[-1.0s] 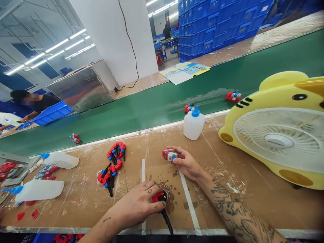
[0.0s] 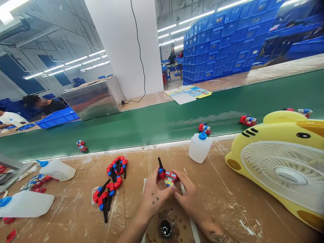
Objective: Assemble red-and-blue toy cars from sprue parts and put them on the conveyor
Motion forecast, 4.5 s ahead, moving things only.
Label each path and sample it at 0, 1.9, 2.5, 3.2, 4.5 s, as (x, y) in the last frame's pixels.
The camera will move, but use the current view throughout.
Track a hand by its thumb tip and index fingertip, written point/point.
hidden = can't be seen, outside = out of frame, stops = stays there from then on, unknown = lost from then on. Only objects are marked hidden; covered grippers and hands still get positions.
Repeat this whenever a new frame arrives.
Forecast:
red toy car body: (171, 178) (195, 129) stops
red-blue part with black rod: (161, 171) (191, 127) stops
red toy car body: (83, 148) (83, 148) (83, 149) (168, 177) (168, 181)
red-blue part with black rod: hidden (94, 186) (82, 173) (140, 233) (156, 178)
left hand: (172, 185)/(167, 170) (94, 193)/(97, 187) (86, 175)/(91, 170) (135, 232)/(146, 230) (159, 185)/(158, 173)

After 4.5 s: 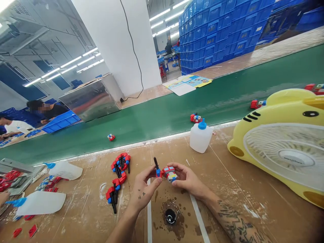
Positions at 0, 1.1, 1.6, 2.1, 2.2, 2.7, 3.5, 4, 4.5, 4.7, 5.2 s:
red toy car body: (170, 173) (166, 131) stops
red-blue part with black rod: (158, 171) (169, 124) (203, 117) stops
red toy car body: (111, 137) (111, 137) (111, 137) (111, 137) (111, 137) (141, 132) (181, 164) (168, 170) (169, 175) (170, 173) (170, 150)
red-blue part with black rod: hidden hidden hidden (106, 194) (105, 196) (100, 203) (157, 221) (174, 227) (159, 175) (162, 169) (167, 143)
left hand: (161, 177)/(159, 166) (171, 126)/(169, 126) (137, 155)/(138, 147) (113, 191)/(114, 190) (110, 192)/(113, 192) (104, 210)/(106, 200) (150, 219)/(160, 214) (165, 227)/(182, 230) (161, 183)/(161, 171) (165, 177)/(164, 167) (174, 152)/(170, 144)
right hand: (173, 184)/(169, 166) (174, 169)/(175, 159) (173, 169)/(176, 165) (149, 162)/(153, 163) (140, 155)/(143, 156) (124, 137)/(124, 134) (182, 165)/(174, 157) (177, 180)/(172, 164) (173, 187)/(169, 168) (171, 183)/(169, 167) (172, 172)/(180, 151)

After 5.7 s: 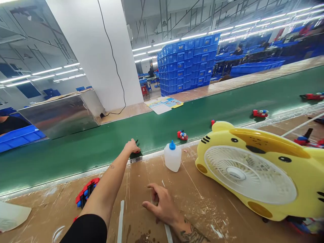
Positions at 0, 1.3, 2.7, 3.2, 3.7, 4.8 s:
red toy car body: (136, 151) (149, 145) stops
red-blue part with black rod: (135, 144) (147, 144) stops
left hand: (140, 144)/(137, 143) (133, 188)/(130, 183) stops
right hand: (143, 205)/(147, 189) (157, 170)/(155, 186) (154, 176)/(148, 198) (154, 175)/(147, 196) stops

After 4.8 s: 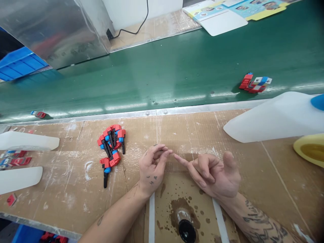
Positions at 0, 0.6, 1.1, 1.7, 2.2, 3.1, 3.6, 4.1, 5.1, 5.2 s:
left hand: (169, 155)/(167, 148) (169, 156)/(168, 148) (168, 158)/(171, 150) (176, 169)/(185, 162) (180, 177)/(195, 169) (177, 170)/(179, 154) (170, 159)/(165, 144) (171, 158)/(166, 143) (168, 155)/(162, 140) (168, 156)/(163, 141)
right hand: (229, 151)/(212, 179) (230, 150)/(212, 179) (191, 164)/(189, 170) (185, 163)/(184, 165) (186, 162)/(187, 168) (193, 163)/(196, 170) (218, 146)/(218, 176) (221, 147)/(219, 179) (225, 147)/(216, 178) (225, 147)/(217, 178)

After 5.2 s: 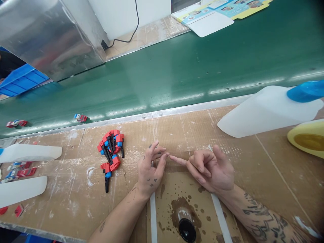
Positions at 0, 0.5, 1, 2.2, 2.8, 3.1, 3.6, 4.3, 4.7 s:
left hand: (164, 156)/(158, 142) (167, 157)/(161, 143) (167, 158)/(163, 143) (164, 157)/(160, 142) (166, 159)/(159, 144) (162, 154)/(158, 143) (168, 158)/(164, 148) (168, 160)/(162, 145) (169, 162)/(162, 147)
right hand: (214, 143)/(208, 174) (214, 142)/(208, 172) (214, 144)/(207, 174) (220, 137)/(213, 167) (210, 135)/(213, 162) (210, 136)/(212, 163) (212, 134)/(213, 160) (207, 136)/(212, 157) (204, 137)/(208, 156)

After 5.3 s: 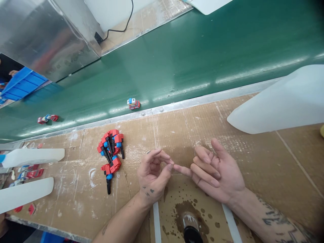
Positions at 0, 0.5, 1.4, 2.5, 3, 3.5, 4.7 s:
red toy car body: (134, 104) (134, 104) (134, 104) (134, 104) (155, 115) hidden (209, 210)
red-blue part with black rod: (108, 174) (108, 174) (108, 174) (108, 174) (108, 174) (108, 174) (126, 190)
left hand: (171, 166)/(162, 150) (168, 163)/(160, 147) (169, 164)/(161, 148) (165, 158)/(165, 150) (168, 165)/(173, 164) (154, 171)/(157, 163) (119, 207)/(123, 194)
right hand: (210, 138)/(214, 163) (209, 137)/(213, 163) (209, 137)/(213, 161) (183, 137)/(184, 142) (158, 111)/(164, 106) unknown

